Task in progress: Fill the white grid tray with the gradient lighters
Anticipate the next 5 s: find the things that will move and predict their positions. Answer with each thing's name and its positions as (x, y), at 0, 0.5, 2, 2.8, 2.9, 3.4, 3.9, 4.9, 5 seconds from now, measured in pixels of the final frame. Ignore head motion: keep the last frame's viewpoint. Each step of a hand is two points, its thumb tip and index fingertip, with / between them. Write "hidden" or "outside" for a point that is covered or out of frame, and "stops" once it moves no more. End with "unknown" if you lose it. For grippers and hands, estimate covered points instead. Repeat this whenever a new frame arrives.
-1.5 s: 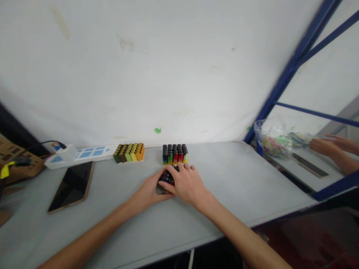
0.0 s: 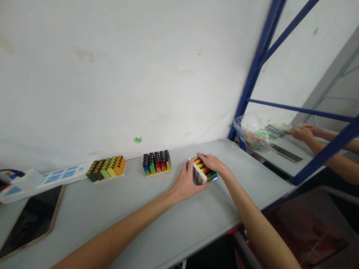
bunch of gradient lighters: (206, 170) (210, 167) (212, 167) (212, 166) (212, 166) (212, 166) (213, 166) (219, 168) (219, 168)
left hand: (207, 185)/(196, 157) (212, 183)/(205, 158) (211, 181)/(203, 156) stops
right hand: (197, 153)/(200, 162) (204, 153)/(202, 158) (204, 154)/(202, 157) (205, 154)/(203, 157) (207, 153)/(205, 156) (209, 152)/(208, 158) (214, 149)/(210, 156) (202, 160)/(197, 158) (203, 159)/(199, 158)

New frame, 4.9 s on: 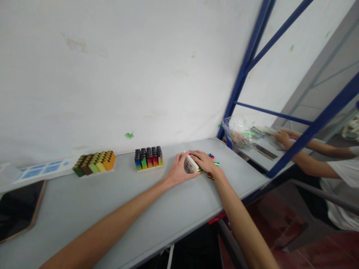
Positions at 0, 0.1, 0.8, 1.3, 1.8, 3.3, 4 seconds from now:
white grid tray: (190, 165) (190, 165) (190, 165) (190, 166) (190, 165) (182, 171) (137, 199)
left hand: (198, 174)/(192, 153) (197, 173)/(192, 153) (198, 174)/(192, 153) (197, 174)/(191, 152) (198, 174)/(191, 152) (190, 182)/(184, 160) (142, 214)/(140, 188)
right hand: (192, 157)/(188, 155) (193, 156)/(189, 156) (190, 160)/(187, 155) (191, 159)/(187, 155) (191, 158)/(188, 157) (188, 160)/(184, 158) (136, 167)/(136, 150)

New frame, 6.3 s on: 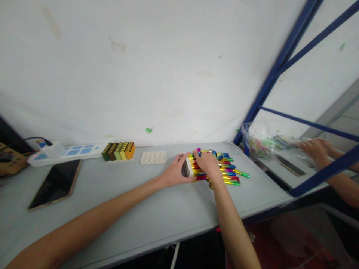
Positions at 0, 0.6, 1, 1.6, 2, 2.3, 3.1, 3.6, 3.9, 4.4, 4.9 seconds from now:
bunch of gradient lighters: (198, 166) (202, 168) (203, 167) (202, 166) (205, 168) (203, 167) (204, 167) (208, 167) (207, 166) (207, 168) (211, 167)
right hand: (194, 151)/(201, 158) (188, 152)/(187, 155) (201, 153)/(197, 154) (199, 151)/(196, 153) (194, 156)/(189, 154) (199, 156)/(195, 152) (201, 154)/(196, 152) (193, 160)/(188, 155) (196, 158)/(191, 154) (197, 156)/(193, 154) (191, 167)/(187, 158)

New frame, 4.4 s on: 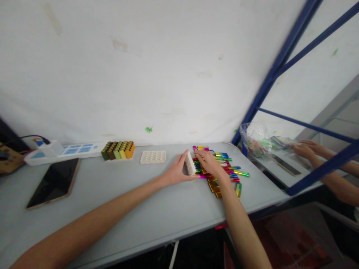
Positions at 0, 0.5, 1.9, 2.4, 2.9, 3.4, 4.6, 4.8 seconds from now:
white grid tray: (153, 157) (153, 157) (153, 157) (153, 157) (153, 157) (153, 157) (150, 171) (147, 171)
white grid tray: (190, 164) (189, 165) (157, 183) (153, 179) (157, 166) (159, 174) (167, 187) (166, 188)
red-gold gradient lighter: hidden hidden hidden hidden hidden (195, 160) (186, 154) (168, 154)
left hand: (198, 179)/(189, 150) (197, 178)/(191, 150) (156, 204)/(159, 177) (146, 190)/(150, 175) (157, 172)/(156, 157) (158, 183)/(159, 167) (166, 199)/(168, 179) (167, 200)/(167, 179)
right hand: (196, 155)/(192, 154) (190, 166)/(186, 158) (193, 157)/(191, 153) (193, 158)/(190, 155) (193, 157)/(191, 155) (191, 161)/(189, 159) (185, 156)/(184, 153) (167, 157)/(168, 151)

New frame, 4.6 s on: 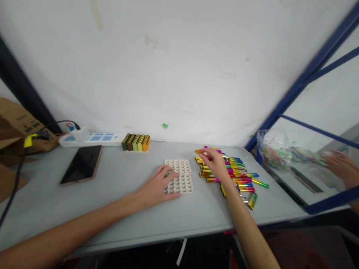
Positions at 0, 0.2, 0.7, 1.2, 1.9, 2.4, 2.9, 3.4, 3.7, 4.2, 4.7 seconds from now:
white grid tray: (177, 166) (175, 166) (169, 166) (170, 168) (172, 169) (174, 170) (185, 170) (181, 166) (181, 166) stops
red-gold gradient lighter: (201, 153) (184, 151) (172, 154) (172, 156) (168, 157) stops
magenta-gold gradient lighter: hidden hidden hidden hidden hidden hidden hidden (203, 156) (202, 156) (195, 150) (181, 155)
right hand: (200, 155)/(198, 152) (183, 154)/(184, 148) (168, 159)/(170, 153) (167, 156)/(168, 157) (164, 157)/(167, 160) (164, 159)/(169, 161) (173, 159)/(173, 156) (201, 157)/(198, 158) (200, 157)/(199, 158) (192, 150)/(191, 147) (177, 157)/(179, 158)

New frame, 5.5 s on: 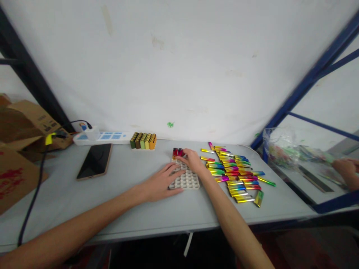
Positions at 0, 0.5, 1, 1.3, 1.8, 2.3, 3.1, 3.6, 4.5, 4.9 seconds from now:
silver-gold gradient lighter: hidden (210, 151) (203, 151) (200, 149) (184, 153) stops
magenta-gold gradient lighter: (211, 146) (211, 146) (211, 146) (211, 146) (211, 146) (211, 146) (211, 146) (208, 149) (190, 150) (190, 151)
right hand: (177, 158)/(180, 156) (190, 153)/(190, 150) (206, 153)/(203, 151) (200, 149)/(198, 144) (181, 157)/(182, 156) (183, 157)/(184, 157) (207, 156)/(205, 153) (206, 149)/(206, 151) (188, 153)/(188, 148) (188, 154)/(189, 149)

